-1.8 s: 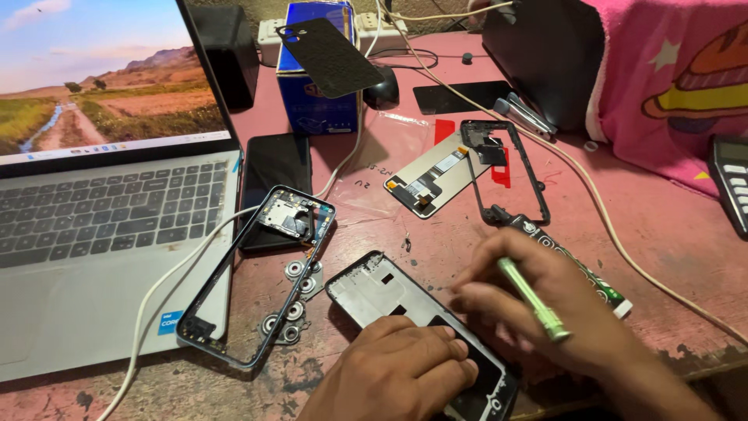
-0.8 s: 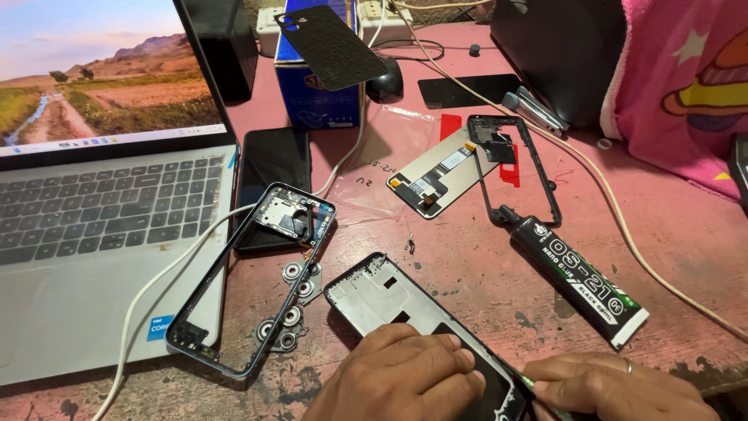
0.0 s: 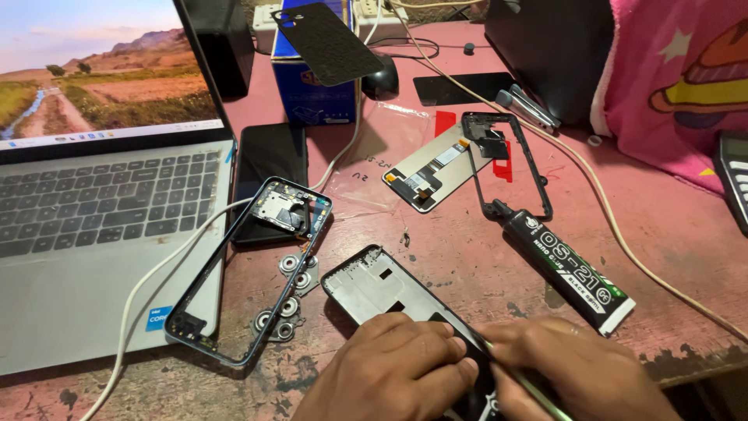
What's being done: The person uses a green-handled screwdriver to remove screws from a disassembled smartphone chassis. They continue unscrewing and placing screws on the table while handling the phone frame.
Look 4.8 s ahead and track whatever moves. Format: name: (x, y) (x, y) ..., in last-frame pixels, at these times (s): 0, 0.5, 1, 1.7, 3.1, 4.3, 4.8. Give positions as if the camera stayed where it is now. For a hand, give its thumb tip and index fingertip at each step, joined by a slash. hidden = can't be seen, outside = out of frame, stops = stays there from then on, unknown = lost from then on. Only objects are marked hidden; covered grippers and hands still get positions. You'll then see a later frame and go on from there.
green-handled screwdriver: (532, 389) (554, 382) (559, 396) (558, 384) (546, 361) (533, 371) (533, 367)
left hand: (455, 395)/(468, 367) (451, 405)/(471, 370) (452, 400)/(469, 372) (450, 407)/(469, 371) (448, 396)/(467, 373) (444, 390)/(455, 366) (444, 391)/(452, 368)
right hand: (499, 371)/(501, 355) (528, 378)/(531, 368) (547, 389)/(552, 386) (521, 369)/(534, 361) (493, 352)/(501, 338) (479, 352)/(498, 337) (473, 345)/(486, 332)

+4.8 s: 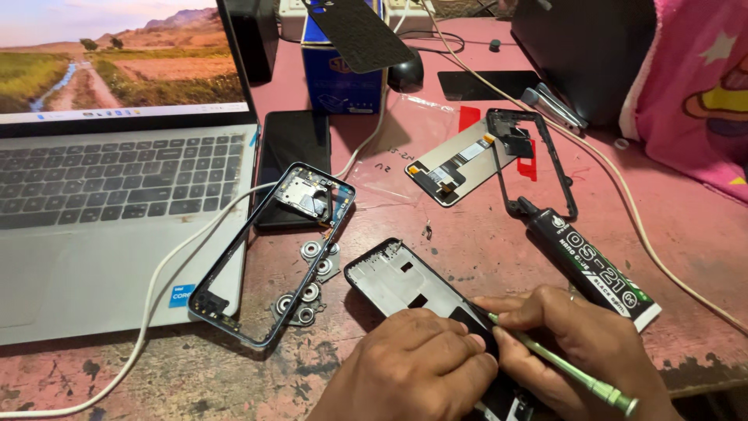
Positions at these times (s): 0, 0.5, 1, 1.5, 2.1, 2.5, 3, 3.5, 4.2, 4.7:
green-handled screwdriver: (557, 361) (564, 340) (522, 290) (536, 297) (534, 274) (476, 258) (472, 243) (462, 256) (489, 274) (492, 281)
left hand: (472, 380)/(481, 357) (469, 387)/(476, 364) (474, 393)/(475, 368) (472, 382)/(483, 369) (470, 369)/(484, 354) (467, 379)/(480, 364) (472, 373)/(484, 358) (469, 396)/(479, 368) (467, 396)/(460, 377) (470, 391)/(470, 379)
right hand: (496, 338)/(509, 325) (515, 330)/(517, 324) (474, 303)/(483, 296) (490, 310)/(497, 302) (472, 297)/(491, 275) (436, 267)/(450, 254) (433, 266)/(447, 255) (421, 268)/(434, 251) (450, 297)/(465, 273) (454, 299)/(470, 271)

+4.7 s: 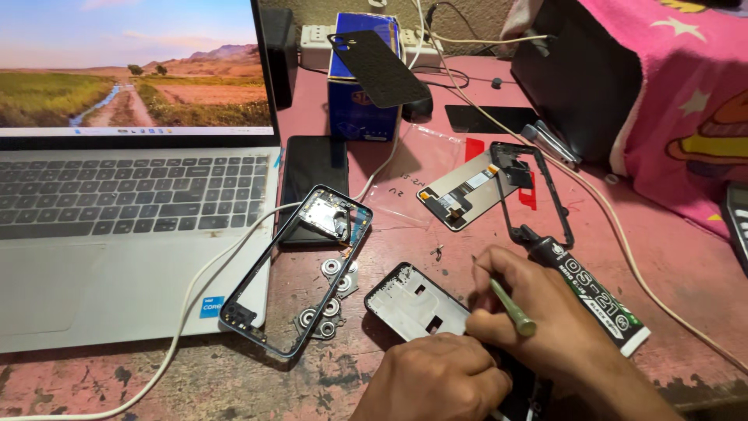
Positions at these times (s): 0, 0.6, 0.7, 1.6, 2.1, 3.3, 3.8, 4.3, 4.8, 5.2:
green-handled screwdriver: (507, 303) (454, 257) (455, 260) (579, 325) (590, 350) (588, 356) (573, 353) (556, 306) (550, 301) (567, 303)
phone chassis with silver plate: (453, 341) (459, 349) (458, 349) (461, 355) (456, 354) (458, 349) (458, 348) (451, 349) (457, 330) (456, 311)
left hand: (491, 404)/(491, 393) (494, 399)/(501, 388) (492, 398)/(500, 387) (505, 389)/(497, 392) (507, 383)/(504, 377) (504, 389)/(501, 372) (506, 385)/(500, 374) (499, 367)/(499, 353) (496, 365)/(504, 355) (418, 319)/(378, 236)
right hand: (472, 318)/(487, 293) (430, 287)/(442, 266) (435, 287)/(448, 268) (524, 342)/(536, 322) (541, 365)/(557, 340) (557, 331)/(559, 331) (536, 350)/(548, 329) (523, 289)/(532, 287) (510, 313)/(505, 299) (511, 315)/(531, 298)

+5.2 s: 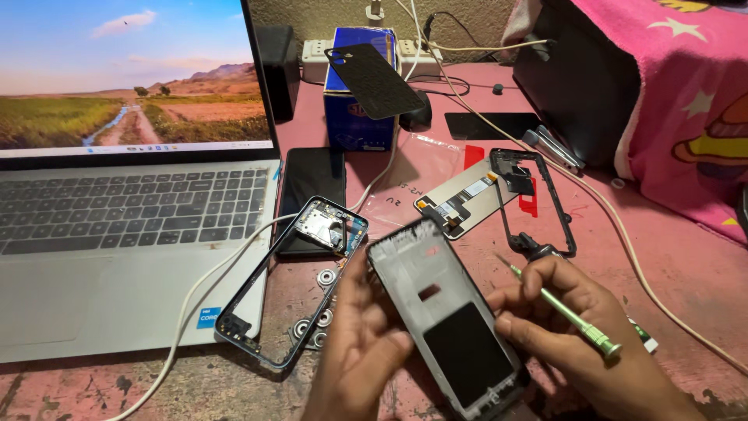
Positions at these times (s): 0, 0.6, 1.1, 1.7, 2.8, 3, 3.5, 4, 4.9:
green-handled screwdriver: (563, 310) (551, 243) (576, 264) (596, 286) (626, 302) (598, 288) (600, 275) (587, 260) (559, 273)
phone chassis with silver plate: (445, 318) (445, 341) (464, 335) (450, 276) (471, 213) (468, 213) (457, 217) stops
left hand: (407, 326)/(369, 244) (435, 333)/(420, 259) (431, 341)/(412, 264) (421, 303)/(394, 240) (452, 163)/(507, 181) (451, 163)/(503, 180) (437, 167)/(490, 182) (434, 166)/(481, 185) (440, 166)/(482, 184)
right hand: (507, 323)/(527, 305) (508, 234)/(513, 224) (515, 255)/(540, 252) (541, 299)/(535, 267) (567, 299)/(559, 272) (567, 293)/(558, 291) (549, 287)/(549, 281) (539, 276)/(538, 267) (501, 298)/(507, 291)

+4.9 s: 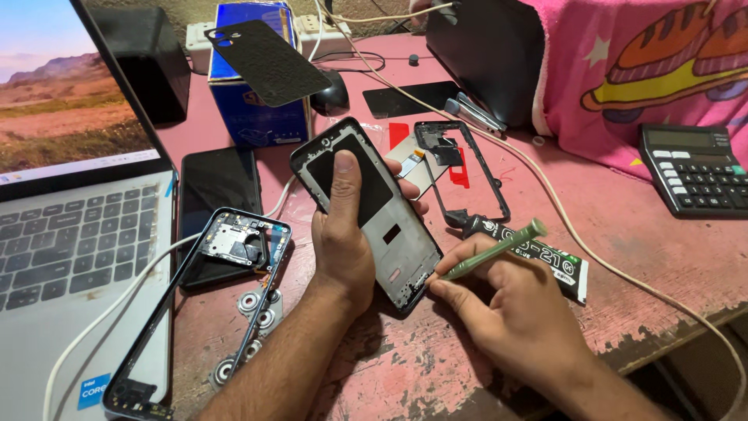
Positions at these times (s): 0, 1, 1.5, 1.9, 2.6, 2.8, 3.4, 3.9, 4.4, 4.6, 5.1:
green-handled screwdriver: (487, 254) (471, 280) (480, 274) (469, 291) (520, 251) (532, 254) (523, 256) (519, 248) (521, 246) (518, 249) (514, 251)
left hand: (337, 158)/(394, 170) (331, 162)/(390, 173) (331, 162)/(387, 173) (327, 159)/(388, 170) (325, 158)/(388, 170) (320, 157)/(391, 170) (327, 157)/(394, 175) (328, 156)/(394, 173) (323, 150)/(388, 180) (327, 151)/(389, 182) (335, 154)/(394, 181)
right hand: (433, 291)/(439, 281) (418, 306)/(425, 294) (423, 306)/(424, 294) (415, 312)/(416, 297) (455, 276)/(455, 268) (484, 266)/(468, 261) (475, 262)/(476, 261) (473, 258)/(473, 260) (470, 247)/(466, 244) (475, 251)/(473, 249) (466, 254)/(470, 242)

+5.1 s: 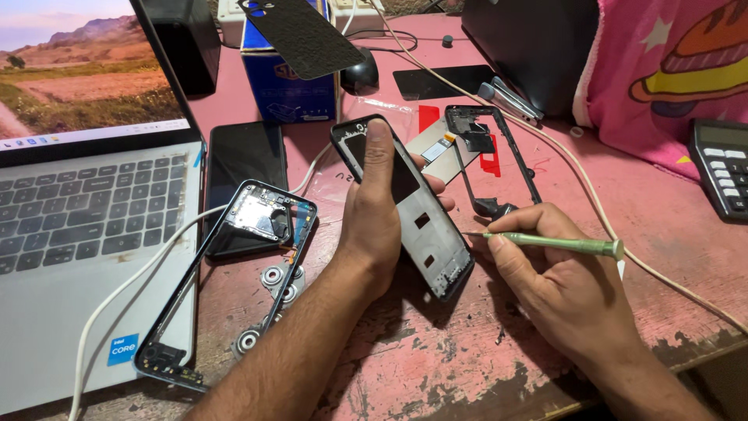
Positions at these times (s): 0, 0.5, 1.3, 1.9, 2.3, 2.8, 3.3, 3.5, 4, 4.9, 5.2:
green-handled screwdriver: (549, 242) (541, 245) (549, 220) (527, 270) (531, 264) (538, 246) (544, 248) (536, 247) (540, 240) (532, 227) (519, 209)
left hand: (370, 131)/(425, 164) (373, 133)/(420, 167) (378, 131)/(422, 184) (394, 139)/(427, 175) (386, 141)/(429, 177) (407, 180)/(426, 167) (408, 183)/(423, 168) (408, 184)/(425, 171) (409, 190)/(422, 173) (407, 188)/(414, 164) (405, 186)/(408, 160)
right hand: (498, 243)/(502, 231) (486, 251)/(494, 240) (490, 241)/(489, 234) (473, 254)/(487, 241) (474, 260)/(491, 246) (473, 246)/(491, 233) (475, 244)/(494, 231) (473, 246)/(493, 234) (480, 247)/(494, 230) (458, 229)/(479, 210) (463, 219)/(478, 202)

